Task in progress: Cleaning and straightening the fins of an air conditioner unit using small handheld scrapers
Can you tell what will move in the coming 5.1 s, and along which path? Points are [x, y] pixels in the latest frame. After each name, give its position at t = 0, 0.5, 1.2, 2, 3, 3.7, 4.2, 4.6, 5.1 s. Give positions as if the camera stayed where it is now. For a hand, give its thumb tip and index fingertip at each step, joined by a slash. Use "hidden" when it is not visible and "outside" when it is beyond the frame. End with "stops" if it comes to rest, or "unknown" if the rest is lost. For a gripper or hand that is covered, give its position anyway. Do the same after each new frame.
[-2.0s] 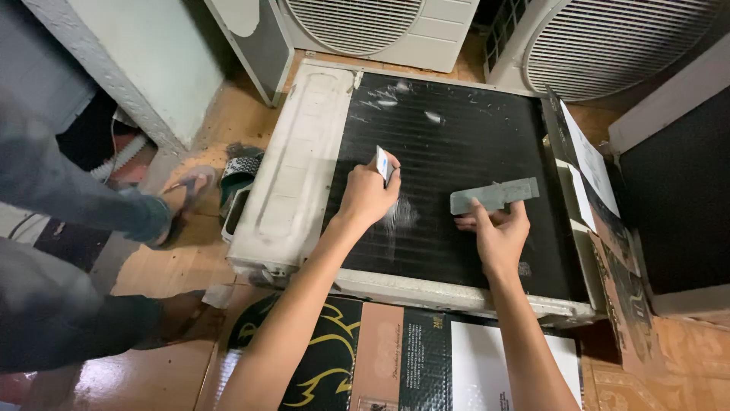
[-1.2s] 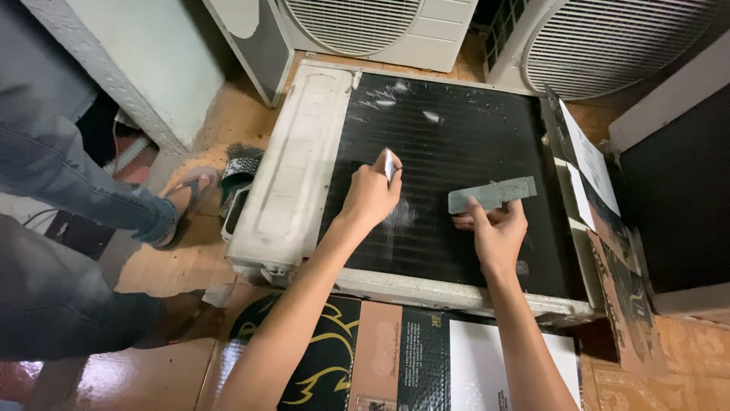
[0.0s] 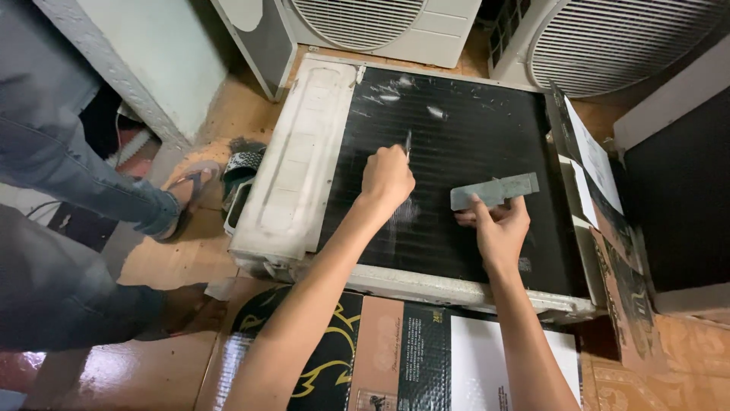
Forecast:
metal scraper with white and blue label: [408, 150] [385, 172] [374, 189] [375, 196] [360, 191] [345, 188] [345, 187] [375, 173] [382, 172]
plain grey metal scraper: [495, 191] [494, 191] [494, 190] [493, 191] [432, 192] [425, 186] [424, 185] [429, 189] [442, 195]
left hand: [402, 169]/[400, 167] [395, 171]/[397, 169] [386, 188]/[389, 185] [383, 199]/[388, 196] [368, 188]/[371, 185] [353, 184]/[357, 179] [355, 184]/[358, 178] [389, 171]/[389, 168] [389, 171]/[392, 168]
right hand: [474, 196]/[490, 192] [475, 199]/[497, 184] [474, 196]/[491, 186] [475, 198]/[500, 178] [404, 201]/[416, 213] [418, 201]/[426, 210] [416, 198]/[425, 216] [416, 199]/[422, 219] [431, 204]/[433, 218]

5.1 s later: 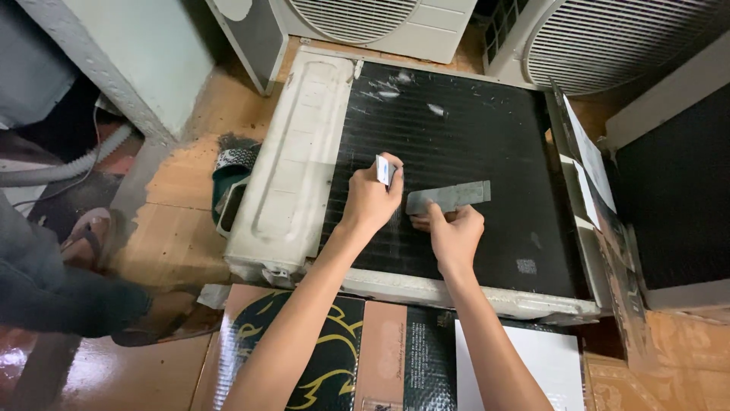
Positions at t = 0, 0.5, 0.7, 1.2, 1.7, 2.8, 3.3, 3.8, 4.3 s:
metal scraper with white and blue label: [388, 174] [387, 173] [388, 173] [405, 162] [414, 156] [382, 180] [384, 180] [384, 180] [391, 181]
right hand: [436, 206]/[439, 221] [439, 205]/[441, 224] [437, 206]/[439, 220] [437, 207]/[442, 222] [439, 207]/[441, 220] [426, 205]/[428, 216] stops

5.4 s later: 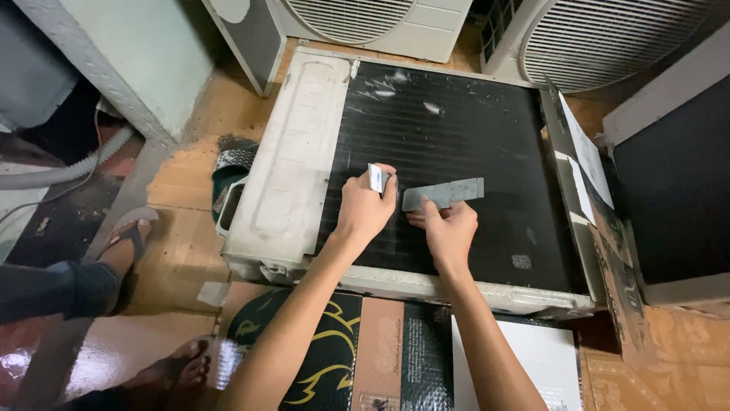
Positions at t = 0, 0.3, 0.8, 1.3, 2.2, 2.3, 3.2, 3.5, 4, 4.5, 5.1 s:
metal scraper with white and blue label: [380, 180] [381, 182] [381, 179] [386, 172] [395, 160] [395, 160] [397, 159] [395, 158] [394, 158] [394, 159] [383, 165]
plain grey metal scraper: [443, 194] [444, 193] [442, 194] [442, 194] [436, 195] [437, 195] [437, 193] [435, 191] [435, 189] [430, 183] [457, 182]
right hand: [416, 200]/[421, 214] [415, 200]/[419, 216] [417, 201]/[422, 221] [427, 203]/[434, 223] [420, 205]/[429, 222] [423, 206]/[430, 226] [425, 207]/[433, 227] [424, 203]/[431, 223] [425, 200]/[431, 226] [417, 196]/[424, 216] [436, 190]/[439, 194]

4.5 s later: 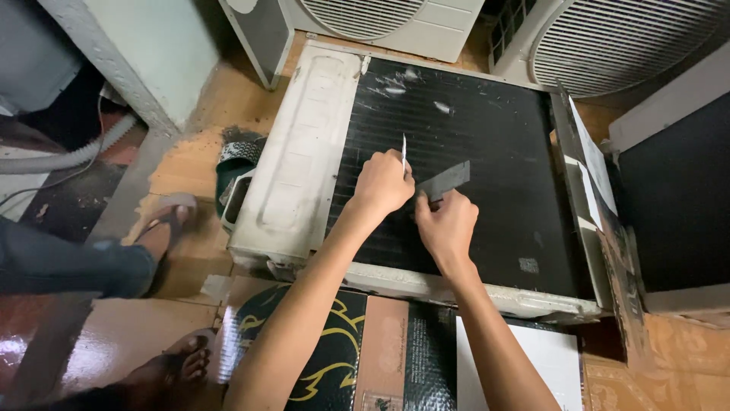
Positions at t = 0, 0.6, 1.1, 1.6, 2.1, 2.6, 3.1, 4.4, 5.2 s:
metal scraper with white and blue label: [404, 158] [393, 163] [386, 162] [387, 161] [387, 162] [389, 161] [393, 160] [389, 160] [378, 168]
plain grey metal scraper: [440, 183] [467, 183] [452, 169] [449, 169] [445, 166] [429, 153] [432, 150] [478, 177] [490, 183]
left hand: [402, 169]/[402, 173] [406, 177]/[402, 172] [405, 165]/[399, 176] [399, 174]/[401, 169] [397, 172]/[399, 168] [398, 172]/[395, 174] [399, 171]/[396, 177] [399, 172]/[401, 166] [386, 170]/[393, 175]
right hand: [426, 196]/[432, 216] [445, 190]/[447, 194] [426, 174]/[438, 186] [427, 177]/[442, 162] [427, 173]/[442, 163] [420, 172]/[425, 164] [421, 168]/[418, 165] [454, 174]/[458, 166] [472, 175]/[478, 170]

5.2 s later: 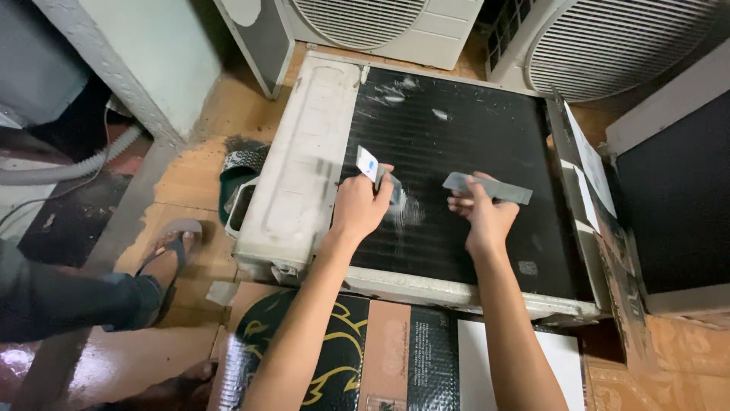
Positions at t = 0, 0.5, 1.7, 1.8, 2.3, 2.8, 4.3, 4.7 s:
metal scraper with white and blue label: [378, 175] [388, 187] [376, 179] [379, 180] [371, 171] [387, 173] [406, 186] [401, 182]
plain grey metal scraper: [487, 188] [471, 202] [475, 206] [479, 206] [507, 212] [492, 213] [481, 197] [460, 196]
left hand: [386, 177]/[393, 182] [398, 195]/[401, 190] [396, 190]/[385, 175] [409, 197]/[386, 175] [404, 179]/[377, 170] [404, 184]/[384, 160] [406, 196]/[404, 168] [402, 195]/[407, 157]
right hand: [469, 181]/[475, 176] [454, 212]/[455, 193] [453, 198]/[452, 199] [466, 194]/[456, 201] [499, 191]/[485, 208] [470, 194]/[471, 230] [457, 196]/[493, 170] [452, 208]/[509, 172]

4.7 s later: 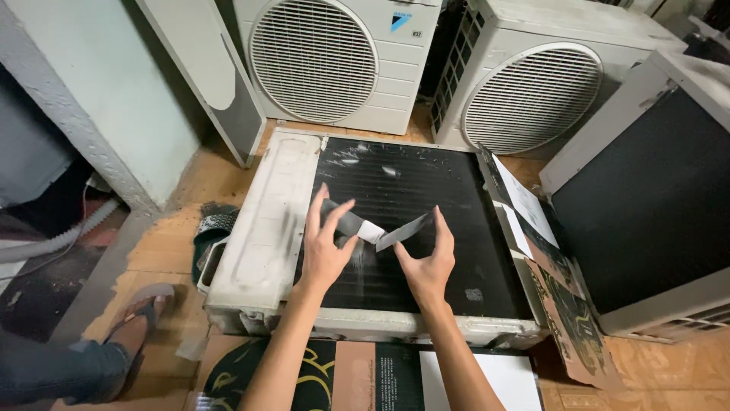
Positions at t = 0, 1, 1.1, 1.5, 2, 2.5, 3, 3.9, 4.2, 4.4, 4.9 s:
metal scraper with white and blue label: [352, 223] [346, 219] [338, 223] [339, 227] [338, 228] [337, 236] [337, 235] [320, 226] [309, 220] [317, 214] [324, 211]
plain grey metal scraper: [405, 232] [437, 234] [430, 234] [442, 241] [433, 240] stops
left hand: [355, 235]/[355, 202] [358, 225]/[353, 230] [357, 223]/[353, 225] [342, 231]/[354, 222] [346, 233]/[348, 211] [349, 242]/[352, 234] [349, 245]/[353, 236] [327, 223]/[328, 211] [327, 218]/[313, 207] [336, 212]/[322, 198] [339, 233]/[335, 207]
right hand: [401, 243]/[440, 208] [452, 229]/[408, 234] [437, 227]/[406, 234] [427, 238]/[417, 233] [420, 235]/[418, 229] [415, 235]/[415, 230] [414, 237]/[414, 232] [414, 237]/[413, 230] stops

